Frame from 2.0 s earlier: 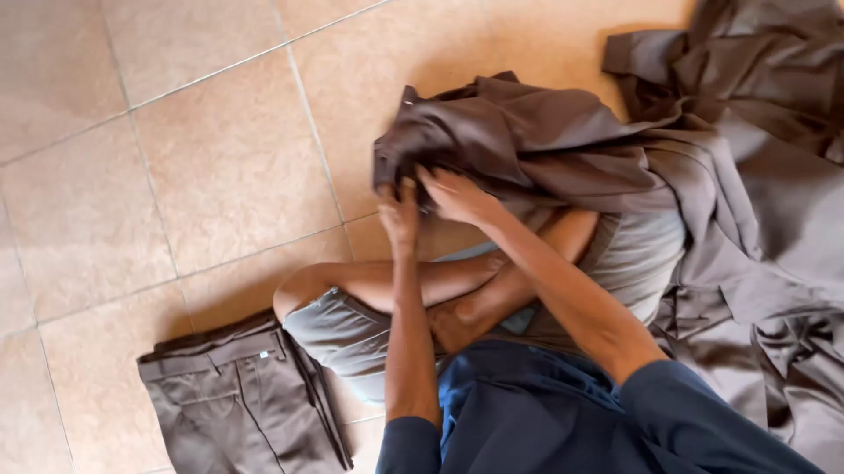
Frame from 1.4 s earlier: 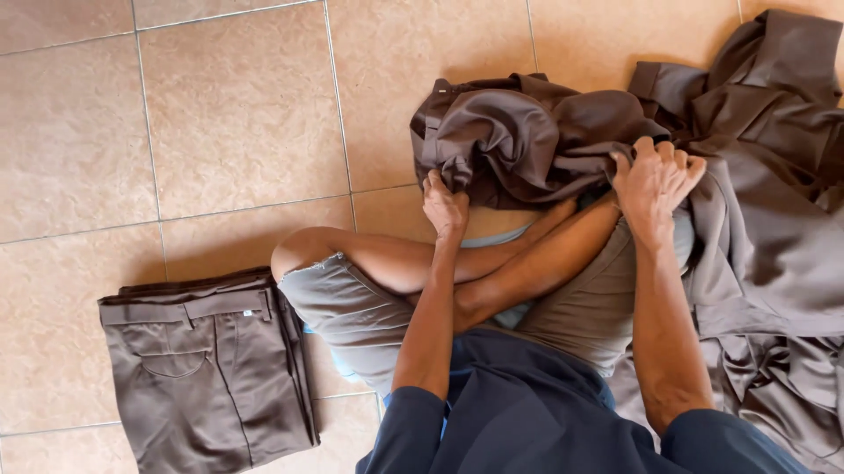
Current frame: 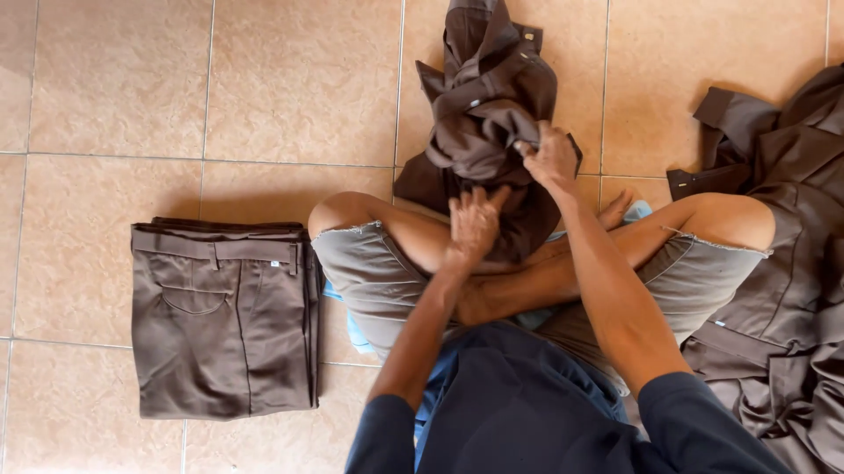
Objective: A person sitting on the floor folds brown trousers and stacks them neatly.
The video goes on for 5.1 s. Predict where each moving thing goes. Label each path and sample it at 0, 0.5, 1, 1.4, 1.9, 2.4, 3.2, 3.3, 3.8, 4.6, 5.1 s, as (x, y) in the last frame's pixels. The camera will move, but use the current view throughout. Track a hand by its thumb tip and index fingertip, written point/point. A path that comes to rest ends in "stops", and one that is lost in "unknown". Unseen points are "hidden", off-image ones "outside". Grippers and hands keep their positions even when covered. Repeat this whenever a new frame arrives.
brown trousers: (485, 125) (506, 137) (524, 111) (494, 100) (504, 111) (494, 114) (523, 112) (513, 104) (511, 119) (495, 122) (493, 123)
left hand: (493, 209)/(508, 190) (441, 166)/(413, 130) (399, 128)/(398, 114) (468, 142)/(449, 109) (490, 136)/(470, 107) (480, 166)/(465, 140) (534, 170)/(511, 102) (558, 186)/(554, 115) (513, 165)/(517, 153) (450, 104)/(452, 102) (524, 160)/(522, 153)
right hand: (520, 145)/(537, 134) (546, 144)/(547, 150) (618, 99)/(627, 110) (603, 114)/(625, 108) (555, 161)/(552, 159) (571, 104)/(601, 90) (569, 141)/(564, 132) (568, 171)/(552, 171) (539, 167)/(541, 147) (582, 160)/(586, 193) (552, 192)/(560, 199)

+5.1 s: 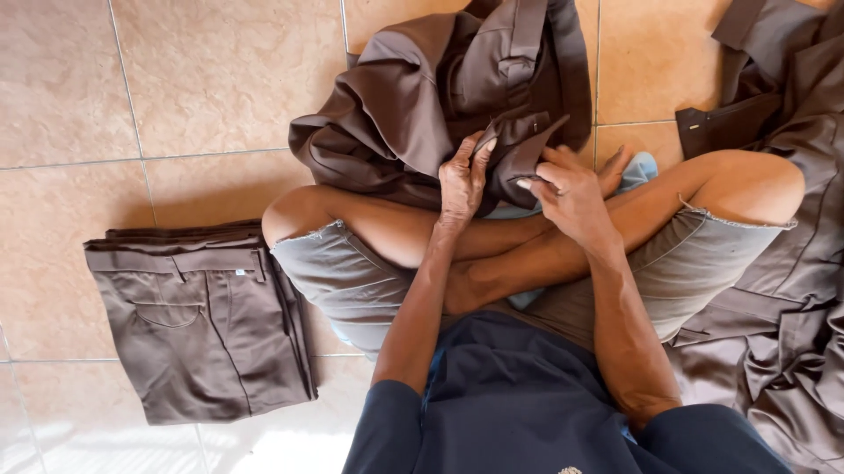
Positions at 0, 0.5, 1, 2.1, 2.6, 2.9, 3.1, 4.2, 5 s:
brown trousers: (448, 105) (447, 112) (428, 107) (472, 63) (485, 72) (472, 70) (456, 68) (453, 91) (445, 89)
left hand: (490, 145)/(487, 135) (495, 153)/(507, 133) (450, 94)/(438, 69) (279, 129)/(279, 136) (277, 129)/(287, 129) (278, 133)/(288, 131) (258, 118)/(268, 117) (234, 106)/(237, 120) (224, 117)/(247, 112)
right hand: (524, 183)/(534, 191) (521, 170)/(515, 160) (519, 165)/(513, 148) (581, 117)/(576, 97) (551, 41)/outside (521, 17)/(511, 8) outside (562, 92)/(564, 94) (531, 85)/(532, 77)

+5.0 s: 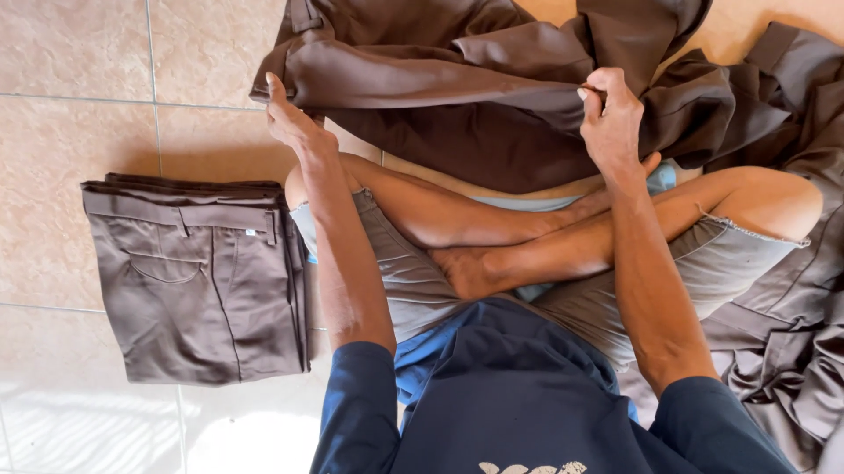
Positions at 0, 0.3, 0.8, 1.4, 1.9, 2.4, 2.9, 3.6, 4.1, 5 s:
brown trousers: (501, 86) (495, 92) (497, 93) (502, 102) (503, 115) (507, 92) (523, 71) (418, 87) outside (471, 58)
left hand: (265, 81)/(287, 80) (264, 81)/(284, 78) (267, 81)/(285, 83) (268, 80)/(280, 81) (270, 84)/(276, 84) (255, 96)/(270, 97) (438, 103)/(423, 50) (249, 77)/(248, 33) (245, 21)/outside (413, 143)/(407, 103)
right hand: (586, 94)/(591, 85) (579, 103)/(576, 94) (502, 147)/(507, 119) (539, 114)/(540, 109) (505, 197)/(501, 187) (552, 138)/(549, 130) (546, 107)/(544, 109) (539, 138)/(543, 124) (784, 12)/outside (554, 146)/(556, 116)

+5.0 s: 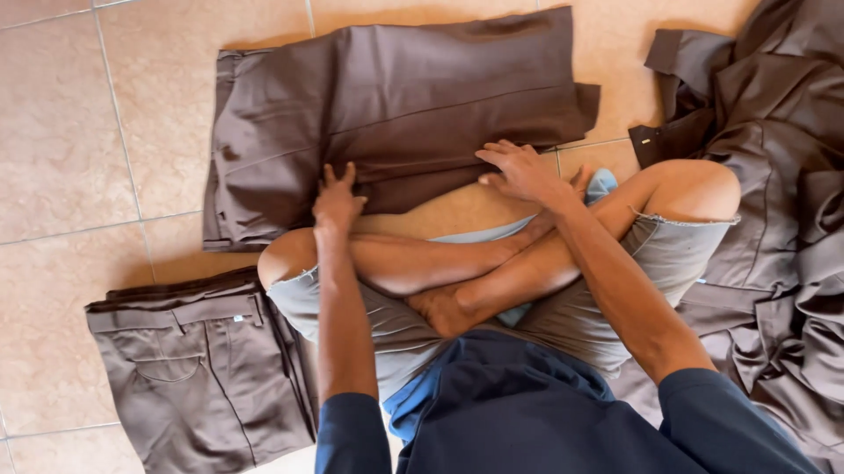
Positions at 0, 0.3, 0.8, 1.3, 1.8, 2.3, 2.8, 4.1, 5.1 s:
brown trousers: (396, 118) (379, 118) (359, 142) (356, 139) (342, 138) (343, 137) (339, 139) (309, 157) (302, 163)
left hand: (364, 202)/(352, 168) (395, 192)/(378, 165) (397, 117)/(393, 110) (365, 189)/(307, 144) (353, 184)/(285, 156) (352, 186)/(279, 160) (352, 179)/(277, 160) (252, 177)/(254, 174) (276, 168)/(271, 168)
right hand: (490, 178)/(484, 151) (535, 133)/(563, 117) (540, 116)/(534, 105) (527, 160)/(539, 131) (520, 134)/(535, 117) (541, 82)/(567, 83) (520, 95)/(545, 94) (483, 160)/(485, 129) (473, 145)/(480, 129)

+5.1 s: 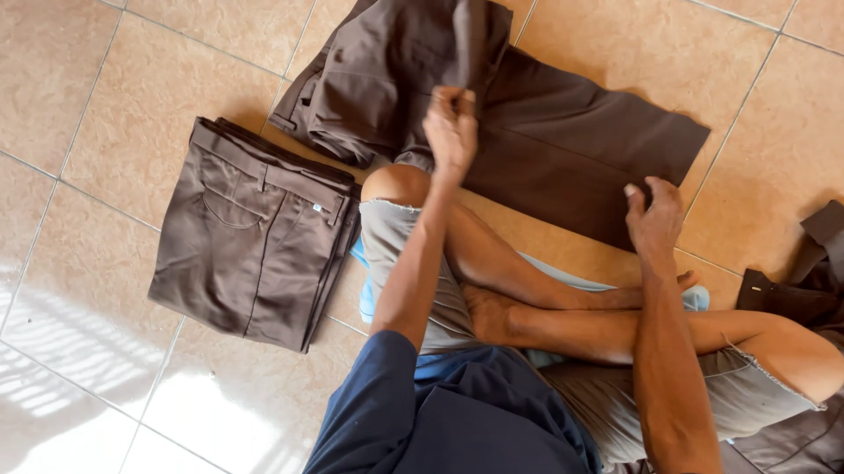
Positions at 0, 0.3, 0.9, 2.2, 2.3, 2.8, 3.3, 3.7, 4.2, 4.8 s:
brown trousers: (481, 112) (500, 116) (521, 117) (513, 118) (513, 114) (558, 111) (527, 126) (517, 131) (519, 131) (546, 131)
left hand: (467, 101)/(461, 99) (591, 198)/(586, 196) (522, 180)/(509, 197) (464, 136)/(456, 144) (461, 129)/(456, 139) (489, 108)/(477, 127) (501, 177)/(476, 166) (491, 172)/(489, 147) (511, 186)/(504, 142) (542, 195)/(527, 138)
right hand: (630, 192)/(645, 183) (640, 177)/(605, 184) (695, 177)/(704, 188) (576, 216)/(627, 172) (594, 208)/(620, 175) (740, 169)/(733, 152) (678, 210)/(698, 212) (699, 211)/(713, 217) (701, 214)/(713, 222) (588, 181)/(608, 148)

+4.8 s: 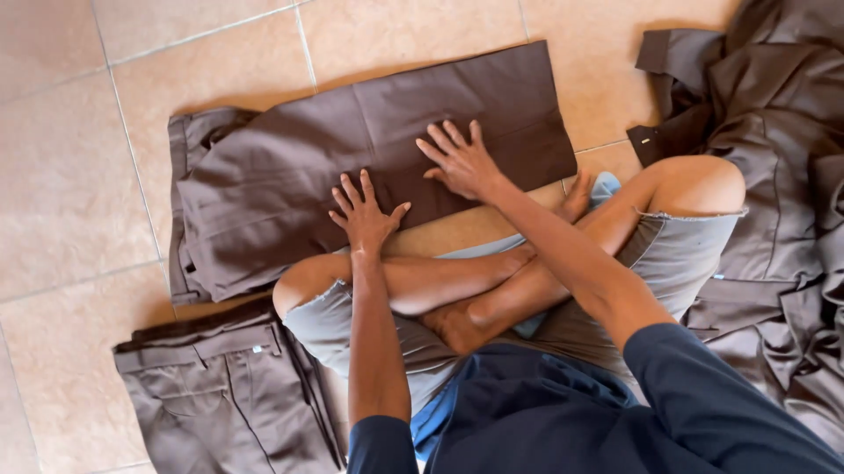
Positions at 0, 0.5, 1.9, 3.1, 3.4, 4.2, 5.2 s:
brown trousers: (369, 161) (368, 161) (298, 187) (391, 150) (388, 153) (386, 158) (379, 159)
left hand: (409, 208)/(364, 174) (408, 205)/(360, 172) (453, 227)/(440, 207) (432, 178)/(405, 159) (430, 161)/(421, 160) (433, 185)/(399, 173) (393, 118)/(367, 87)
right hand: (430, 174)/(424, 139) (542, 110)/(570, 79) (307, 129)/(304, 128) (546, 100)/(574, 105) (557, 93)/(570, 111) (561, 117)/(572, 118) (425, 192)/(432, 150)

